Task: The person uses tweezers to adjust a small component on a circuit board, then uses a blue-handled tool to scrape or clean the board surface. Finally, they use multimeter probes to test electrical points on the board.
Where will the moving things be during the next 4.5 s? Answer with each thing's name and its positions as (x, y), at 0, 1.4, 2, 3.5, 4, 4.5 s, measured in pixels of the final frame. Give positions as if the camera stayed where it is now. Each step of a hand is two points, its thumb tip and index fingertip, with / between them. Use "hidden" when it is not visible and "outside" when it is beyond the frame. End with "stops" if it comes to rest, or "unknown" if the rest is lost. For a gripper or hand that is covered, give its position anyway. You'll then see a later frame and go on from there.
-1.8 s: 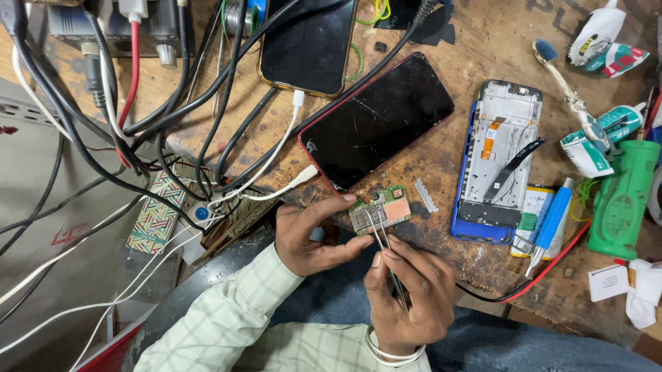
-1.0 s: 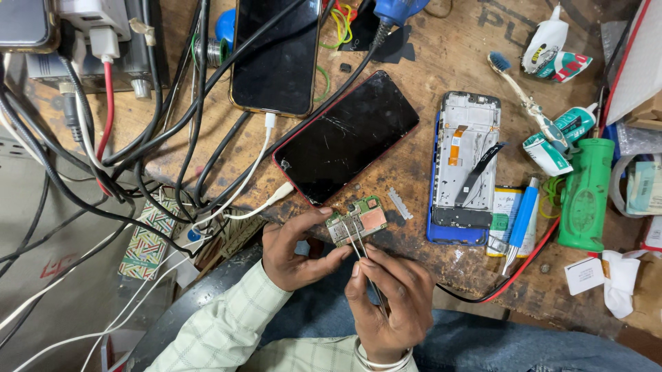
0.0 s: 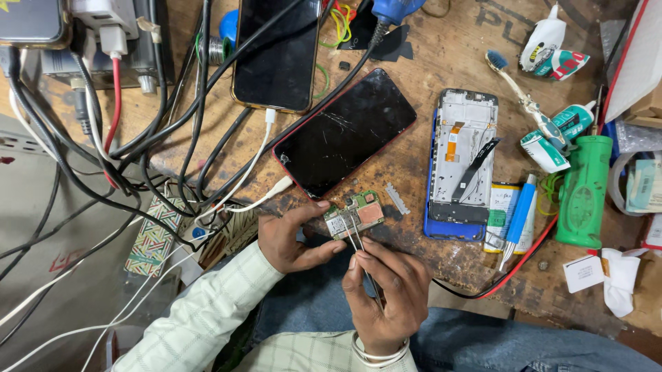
small green circuit board: (354, 215) (355, 212) (356, 213) (360, 212) (352, 213) (338, 248)
metal tweezers: (364, 263) (364, 260) (366, 260) (383, 271) (415, 263) (382, 273)
left hand: (341, 244)/(321, 205) (339, 244)/(319, 201) (342, 244)/(322, 202) (345, 244)/(328, 200) (339, 246)/(323, 202) (341, 287)/(321, 240)
right hand: (350, 260)/(363, 253) (348, 260)/(362, 251) (352, 258)/(363, 250) (367, 270)/(386, 264) (409, 276)/(424, 246) (342, 272)/(357, 269)

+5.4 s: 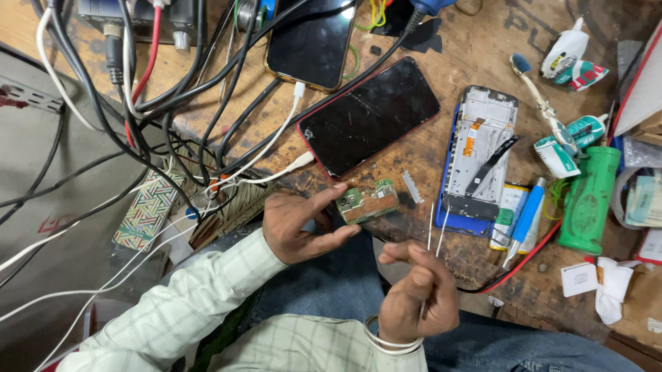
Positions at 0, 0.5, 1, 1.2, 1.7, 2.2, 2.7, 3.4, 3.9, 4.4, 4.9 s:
metal tweezers: (432, 250) (423, 275) (394, 277) (388, 278) (383, 277) (381, 276) (378, 277) (373, 276) (380, 281) (378, 278) (375, 276)
right hand: (418, 267)/(420, 241) (406, 256)/(424, 241) (376, 256)/(395, 253) (369, 255)/(385, 255) (364, 254)/(377, 255) (359, 254)/(373, 254) (357, 254)/(371, 255) (353, 256)/(371, 253) (363, 260)/(375, 259) (360, 258)/(372, 257) (357, 258)/(371, 256)

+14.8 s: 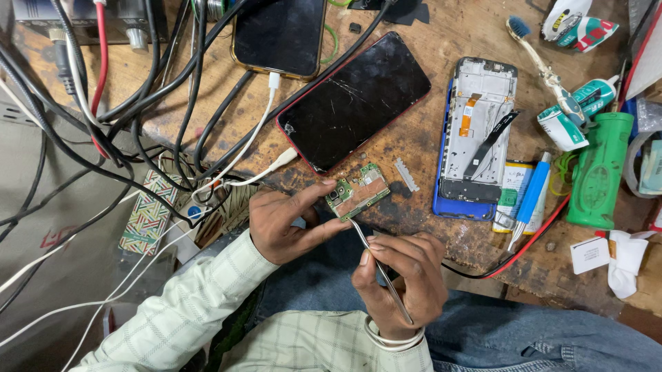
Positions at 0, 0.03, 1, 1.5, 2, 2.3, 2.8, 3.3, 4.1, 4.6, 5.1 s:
metal tweezers: (382, 270) (382, 269) (410, 191) stops
blue-handled metal pry tool: (532, 194) (532, 194) (532, 194) (531, 196) (434, 301) (406, 282) (424, 254) (401, 280) (387, 261) (392, 260) (398, 262)
right hand: (357, 254)/(375, 248) (357, 254)/(375, 248) (480, 232)/(503, 231) (528, 234)/(555, 228) (389, 253)/(400, 239) (365, 244)/(386, 234) (403, 263)/(457, 227) (364, 291)/(391, 261) (368, 258)/(389, 235) (375, 251)/(396, 236) (381, 257)/(399, 238)

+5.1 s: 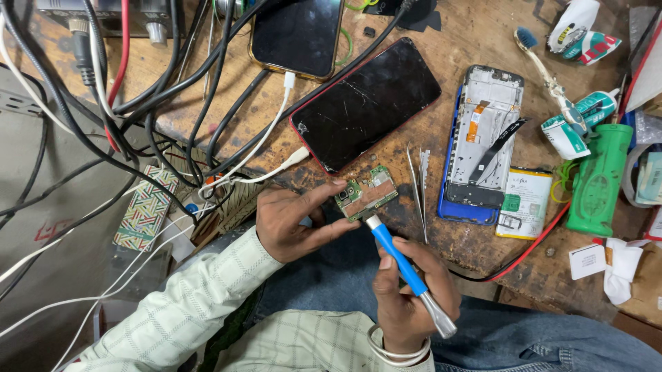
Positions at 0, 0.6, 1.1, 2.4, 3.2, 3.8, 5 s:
blue-handled metal pry tool: (402, 263) (407, 267) (397, 271) (385, 268) (389, 265) (386, 266) (382, 266)
right hand: (384, 258)/(401, 240) (384, 252)/(405, 241) (370, 250)/(398, 242) (366, 251)/(385, 235) (366, 251)/(387, 233) (365, 254)/(385, 233) (361, 254)/(382, 234)

